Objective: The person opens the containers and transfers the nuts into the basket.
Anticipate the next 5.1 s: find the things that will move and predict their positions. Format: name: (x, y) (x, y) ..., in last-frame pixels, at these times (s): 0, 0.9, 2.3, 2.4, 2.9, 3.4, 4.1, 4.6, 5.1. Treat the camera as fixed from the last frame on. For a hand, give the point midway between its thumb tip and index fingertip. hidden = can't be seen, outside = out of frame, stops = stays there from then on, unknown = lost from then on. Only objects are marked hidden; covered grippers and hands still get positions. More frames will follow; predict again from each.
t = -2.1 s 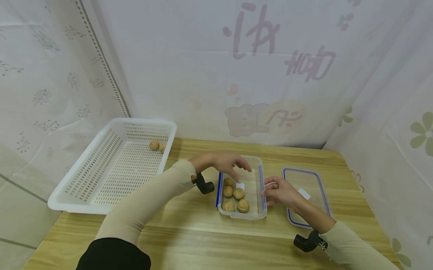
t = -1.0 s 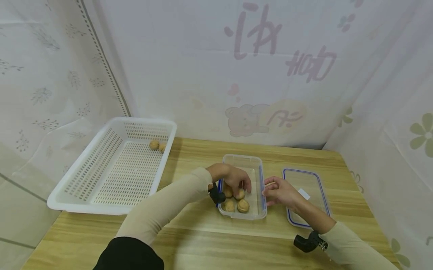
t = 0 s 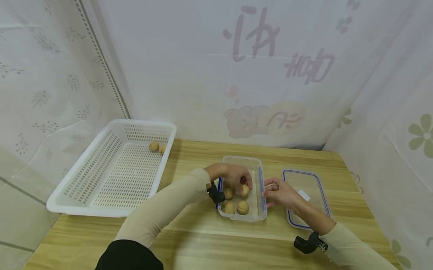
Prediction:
walnut: (244, 191) (237, 160) (185, 133) (181, 133) (157, 131) (143, 138) (139, 146) (144, 146) (147, 146)
left hand: (241, 193) (235, 162) (180, 132) (175, 131) (150, 129) (135, 135) (132, 144) (137, 144) (138, 142)

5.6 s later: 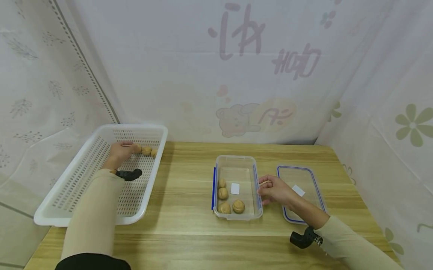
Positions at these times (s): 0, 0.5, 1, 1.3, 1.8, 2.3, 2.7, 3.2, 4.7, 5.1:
left hand: (127, 145) (119, 134) (123, 123) (137, 122) (164, 125) (191, 136) (212, 145) (230, 163) (237, 205) (235, 208)

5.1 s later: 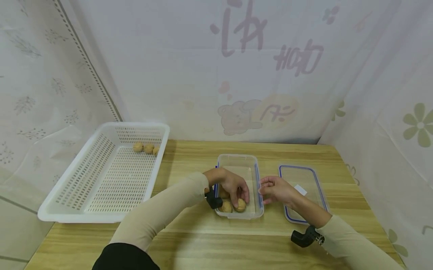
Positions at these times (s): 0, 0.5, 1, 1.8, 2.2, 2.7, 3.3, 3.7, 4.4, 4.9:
walnut: (240, 205) (241, 203) (245, 193) (230, 158) (207, 144) (182, 134) (152, 132) (137, 135) (125, 143) (126, 149)
left hand: (237, 207) (239, 205) (242, 193) (227, 157) (204, 143) (176, 131) (145, 130) (131, 133) (116, 141) (118, 148)

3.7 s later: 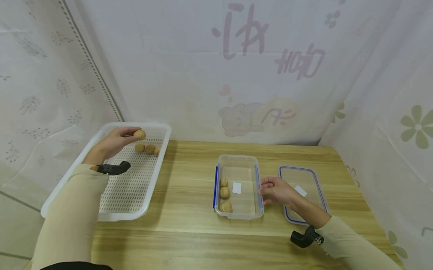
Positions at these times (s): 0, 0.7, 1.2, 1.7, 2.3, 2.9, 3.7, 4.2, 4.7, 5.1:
walnut: (139, 135) (127, 143) (128, 149) stops
left hand: (133, 133) (118, 141) (119, 148) (118, 147) (112, 140) (114, 120) (138, 118) (164, 121) unknown

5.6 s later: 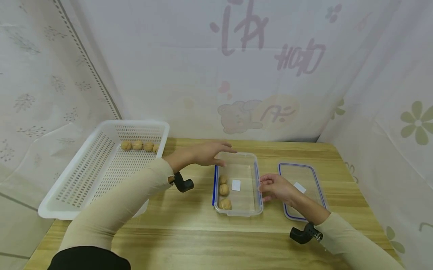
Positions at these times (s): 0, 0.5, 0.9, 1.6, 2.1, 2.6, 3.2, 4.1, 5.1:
walnut: (223, 179) (223, 179) (223, 179) (224, 179) (226, 177) (232, 169) (227, 154) (187, 132) (149, 137)
left hand: (226, 159) (229, 171) (224, 178) (217, 180) (219, 178) (230, 170) (224, 156) (182, 133) (143, 137)

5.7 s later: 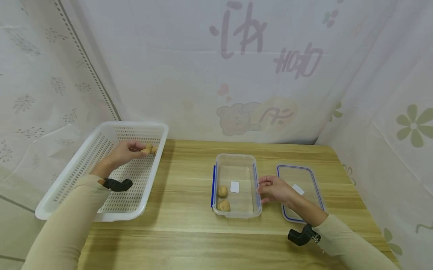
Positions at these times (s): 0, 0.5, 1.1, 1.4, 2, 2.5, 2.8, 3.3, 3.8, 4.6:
left hand: (140, 152) (144, 157) (146, 156) (145, 155) (138, 141) (147, 131) (166, 134) (190, 142) (215, 155) (230, 183)

